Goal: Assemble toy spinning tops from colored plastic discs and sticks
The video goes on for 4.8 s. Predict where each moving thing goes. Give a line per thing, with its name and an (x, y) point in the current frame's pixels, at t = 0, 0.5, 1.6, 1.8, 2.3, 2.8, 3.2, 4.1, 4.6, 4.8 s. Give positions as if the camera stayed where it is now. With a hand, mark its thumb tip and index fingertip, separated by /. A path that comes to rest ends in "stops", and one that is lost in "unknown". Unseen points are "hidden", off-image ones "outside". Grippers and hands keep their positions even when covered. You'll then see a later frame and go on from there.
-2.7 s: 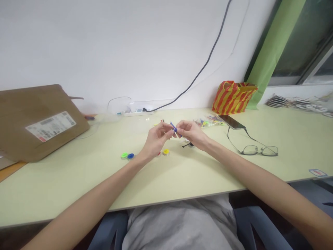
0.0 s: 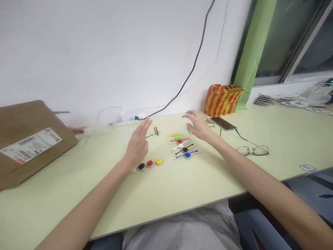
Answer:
blue spinner with arrow stick: (187, 155) (187, 155) (187, 155) (187, 155) (187, 155) (187, 155) (187, 155) (186, 156) (174, 132) (165, 139)
clear plastic bag: (133, 135) (133, 135) (159, 126) (159, 127) (161, 132) (164, 136) (158, 136) (158, 139) stops
left hand: (144, 141)/(153, 121) (127, 138)/(127, 129) (148, 131)/(143, 127) (150, 131)/(146, 128) (147, 135)/(152, 122) (160, 144)/(159, 121) (159, 147)/(157, 122) (155, 147)/(153, 123) (154, 145)/(156, 123) (155, 145)/(158, 124)
right hand: (190, 124)/(183, 118) (198, 125)/(192, 114) (169, 133)/(175, 112) (173, 130)/(173, 118) (181, 127)/(180, 133) (178, 130)/(177, 136) (171, 141)/(173, 147) (189, 160)/(194, 156) (178, 133)/(179, 137) (170, 139)/(170, 143)

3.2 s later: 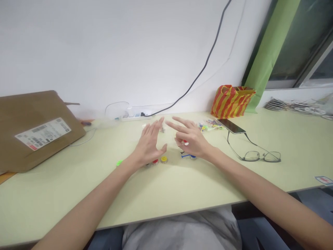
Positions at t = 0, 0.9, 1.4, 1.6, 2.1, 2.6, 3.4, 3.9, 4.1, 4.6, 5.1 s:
blue spinner with arrow stick: (193, 156) (192, 155) (181, 130) (172, 136) (166, 136) (163, 142) (157, 137) (157, 139) (158, 140) hidden hidden
black spinner with arrow stick: (190, 150) (190, 150) (190, 150) (190, 150) (190, 150) (190, 150) (191, 136) (181, 128) (174, 133) (168, 139) hidden
left hand: (166, 144)/(166, 119) (161, 144)/(161, 119) (160, 142)/(164, 120) (162, 141)/(166, 121) (168, 145)/(172, 123) (165, 145)/(170, 123) (160, 140)/(161, 118) (158, 141)/(162, 121) (159, 142)/(165, 121) (164, 144)/(177, 128) (165, 144)/(178, 129)
right hand: (179, 139)/(180, 145) (195, 159)/(200, 156) (185, 131)/(186, 135) (177, 137)/(177, 140) (175, 137)/(174, 139) (183, 131)/(174, 134) (194, 137)/(198, 139) (186, 128)/(186, 131) (180, 132)/(180, 137) (170, 137)/(173, 148) (170, 138)/(175, 149)

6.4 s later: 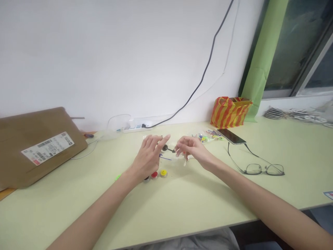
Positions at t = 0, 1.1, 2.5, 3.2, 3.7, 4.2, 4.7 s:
blue spinner with arrow stick: (161, 157) (154, 156) (159, 157) (160, 155) (159, 154) (160, 156) hidden
black spinner with arrow stick: (165, 147) (154, 152) (160, 152) hidden hidden hidden hidden
white spinner with arrow stick: hidden (187, 160) (172, 145) (182, 139) (175, 144) (174, 147) (167, 149)
clear plastic bag: (170, 152) (163, 151) (166, 151) stops
left hand: (154, 155)/(171, 136) (153, 154)/(161, 134) (159, 155)/(165, 135) (158, 154)/(162, 135) (158, 154)/(163, 135) (159, 155)/(167, 136) (160, 157)/(170, 139)
right hand: (176, 143)/(178, 149) (192, 163)/(195, 163) (180, 144)/(180, 147) (197, 137)/(186, 138) (188, 140)/(181, 142) (184, 141)/(179, 144) (179, 146)/(177, 151)

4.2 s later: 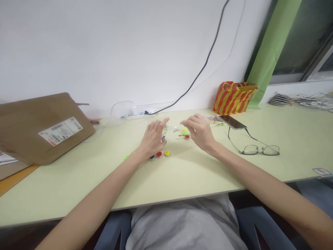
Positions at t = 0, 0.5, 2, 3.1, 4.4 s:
blue spinner with arrow stick: (163, 138) hidden hidden (167, 136) (163, 125)
black spinner with arrow stick: hidden hidden hidden (166, 131) (158, 127)
white spinner with arrow stick: (176, 129) (170, 131) hidden hidden (160, 124)
clear plastic bag: (170, 133) (170, 133) (166, 138) (174, 129) (158, 116)
left hand: (162, 138)/(169, 119) (163, 139)/(173, 122) (171, 138)/(175, 120) (174, 135)/(164, 112) (170, 127)/(168, 122)
right hand: (186, 124)/(181, 127) (181, 128)/(179, 132) (171, 142)/(167, 137) (180, 126)/(179, 129) (192, 131)/(194, 133)

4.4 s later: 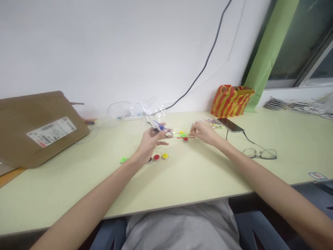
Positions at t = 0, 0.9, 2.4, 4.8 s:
blue spinner with arrow stick: (162, 128) (169, 147) (177, 153) (163, 130)
black spinner with arrow stick: (156, 130) hidden (173, 155) hidden
white spinner with arrow stick: (159, 126) (167, 139) (172, 144) (156, 127)
red spinner with arrow stick: (185, 139) (194, 113) (182, 142) (163, 125)
clear plastic bag: (157, 118) (171, 137) (176, 145) (157, 120)
left hand: (169, 130)/(167, 125) (174, 138)/(175, 134) (178, 146)/(181, 134) (162, 127)/(159, 124)
right hand: (191, 134)/(193, 136) (204, 111)/(204, 112) (185, 130)/(182, 127) (162, 157)/(162, 157)

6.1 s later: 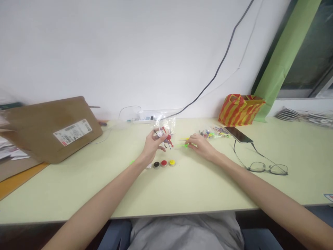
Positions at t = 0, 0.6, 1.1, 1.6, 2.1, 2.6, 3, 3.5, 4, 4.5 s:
blue spinner with arrow stick: hidden (170, 141) (175, 143) (175, 155) (174, 158) (175, 160) (175, 160) (174, 160) (172, 144) hidden
white spinner with arrow stick: (160, 133) (169, 136) (171, 139) (175, 146) (175, 147) hidden hidden hidden hidden (168, 138)
red spinner with arrow stick: (169, 138) (174, 145) (180, 144) (181, 155) (179, 160) (180, 164) (180, 164) (178, 163) (177, 141) (174, 143)
green spinner with arrow stick: (187, 145) (199, 130) (197, 132) (201, 129) (196, 133) (195, 135) (186, 146) (182, 149) (173, 134) (173, 136)
yellow spinner with arrow stick: (187, 140) (187, 140) (187, 140) (187, 140) (187, 140) (187, 140) (187, 140) (187, 140) (187, 140) (194, 141)
clear plastic bag: (164, 127) (173, 133) (174, 135) (182, 146) (182, 152) (187, 154) (185, 154) (184, 153) (175, 132) (170, 133)
left hand: (169, 135)/(165, 130) (179, 147)/(175, 135) (181, 146)/(179, 138) (182, 150)/(183, 146) (182, 152)/(183, 147) (184, 153)/(187, 144) (184, 153)/(186, 149) (183, 153)/(185, 148) (175, 139)/(174, 132) (174, 145)/(171, 133)
right hand: (189, 144)/(186, 146) (205, 128)/(196, 130) (205, 129)/(198, 129) (207, 126)/(201, 126) (200, 130)/(202, 125) (199, 129)/(198, 130) (193, 141)/(195, 138) (192, 144)/(187, 146) (200, 131)/(195, 127) (197, 142)/(192, 141)

